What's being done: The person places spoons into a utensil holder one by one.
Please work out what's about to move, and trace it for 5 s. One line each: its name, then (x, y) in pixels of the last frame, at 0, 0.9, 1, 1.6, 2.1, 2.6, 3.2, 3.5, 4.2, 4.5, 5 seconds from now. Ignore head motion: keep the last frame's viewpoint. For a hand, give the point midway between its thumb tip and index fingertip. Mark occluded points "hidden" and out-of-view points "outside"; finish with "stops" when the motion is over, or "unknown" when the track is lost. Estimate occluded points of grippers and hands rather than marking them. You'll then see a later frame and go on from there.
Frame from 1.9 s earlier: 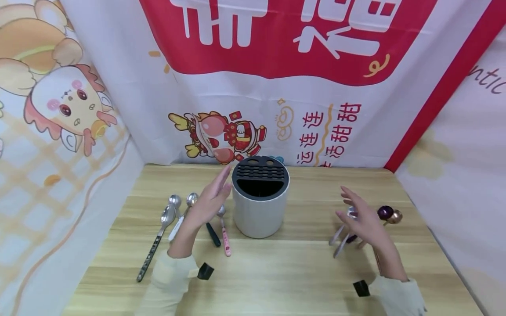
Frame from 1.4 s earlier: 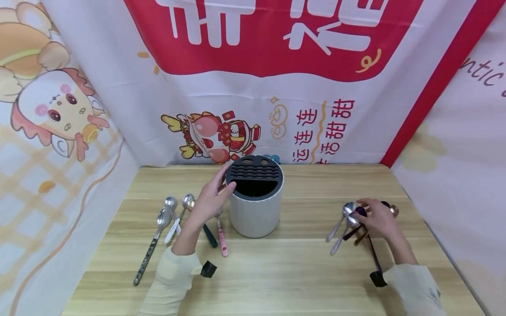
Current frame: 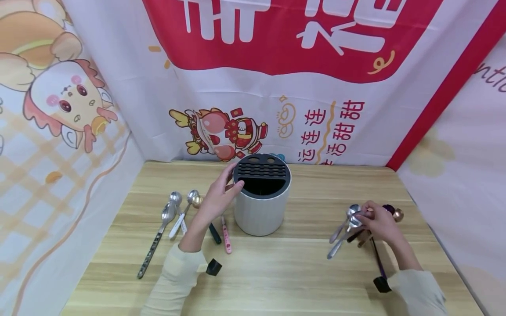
silver spoon: (344, 236) (344, 226) (344, 226) (337, 216) (327, 204) (325, 197) (318, 186) (318, 180) (306, 172) (301, 172) (299, 172)
right hand: (354, 216) (354, 203) (354, 203) (351, 192) (344, 184) (342, 175) (336, 166) (334, 159) (324, 147) (317, 147) (312, 148)

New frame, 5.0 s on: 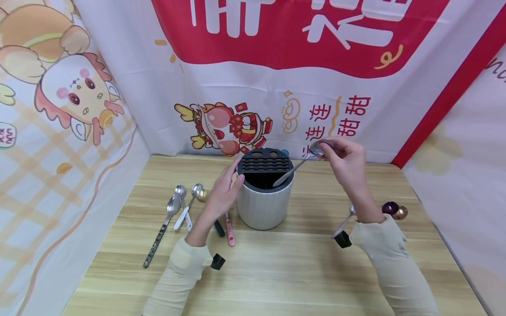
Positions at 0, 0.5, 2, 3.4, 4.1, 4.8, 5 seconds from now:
silver spoon: (300, 163) (298, 164) (276, 178) hidden hidden hidden hidden
right hand: (316, 143) (308, 146) (266, 175) (340, 182) (351, 193) (350, 202) (350, 203)

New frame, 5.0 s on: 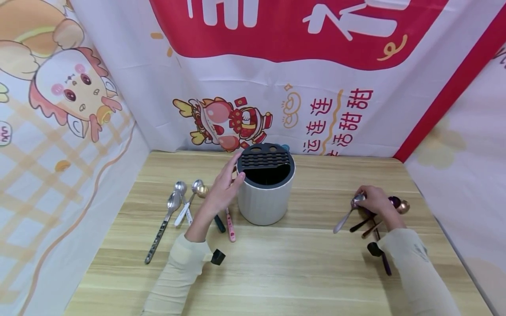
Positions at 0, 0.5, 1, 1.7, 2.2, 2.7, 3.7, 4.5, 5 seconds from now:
silver spoon: (349, 213) (349, 210) (348, 212) (350, 205) (350, 200) (348, 195) (341, 186) (325, 172) (312, 164)
right hand: (352, 199) (354, 194) (357, 193) (357, 183) (357, 175) (358, 170) (352, 158) (339, 143) (329, 137)

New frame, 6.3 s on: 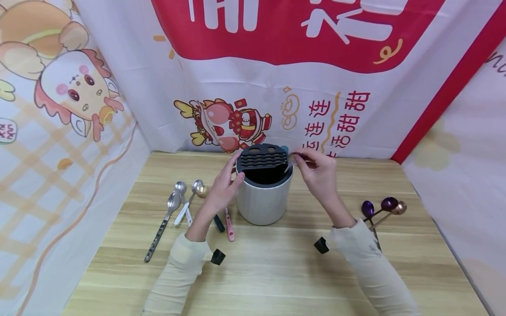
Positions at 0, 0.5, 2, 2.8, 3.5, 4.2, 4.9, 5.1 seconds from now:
dark purple round-bowled spoon: (372, 215) (372, 215) (372, 215) (372, 215) (371, 212) (373, 211) (367, 199) (366, 198)
right hand: (289, 154) (282, 160) (333, 176) (376, 187) (385, 197) (390, 197) (399, 194) (398, 192)

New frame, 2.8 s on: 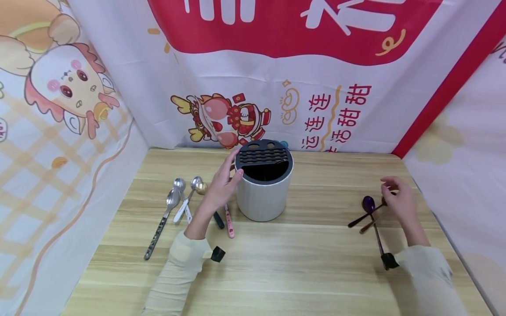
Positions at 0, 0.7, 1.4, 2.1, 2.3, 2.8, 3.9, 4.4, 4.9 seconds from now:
dark purple round-bowled spoon: (372, 212) (372, 211) (375, 209) (372, 198) (372, 196) (370, 196) (367, 185) (363, 179) (361, 176)
right hand: (378, 183) (386, 193) (391, 193) (401, 189) (400, 187) (397, 180) (393, 165) (392, 160) (393, 156)

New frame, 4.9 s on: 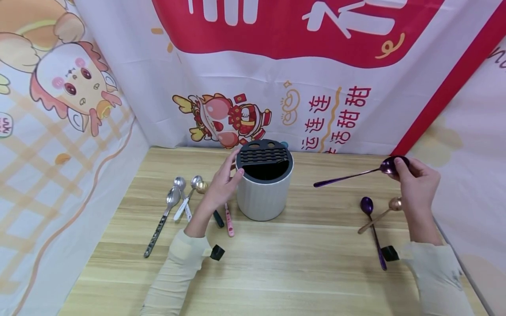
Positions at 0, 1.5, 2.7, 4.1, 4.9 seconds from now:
dark purple round-bowled spoon: (360, 174) (342, 158) (312, 156) (293, 161) (284, 167)
right hand: (391, 157) (372, 140) (333, 133) (301, 138) (284, 152)

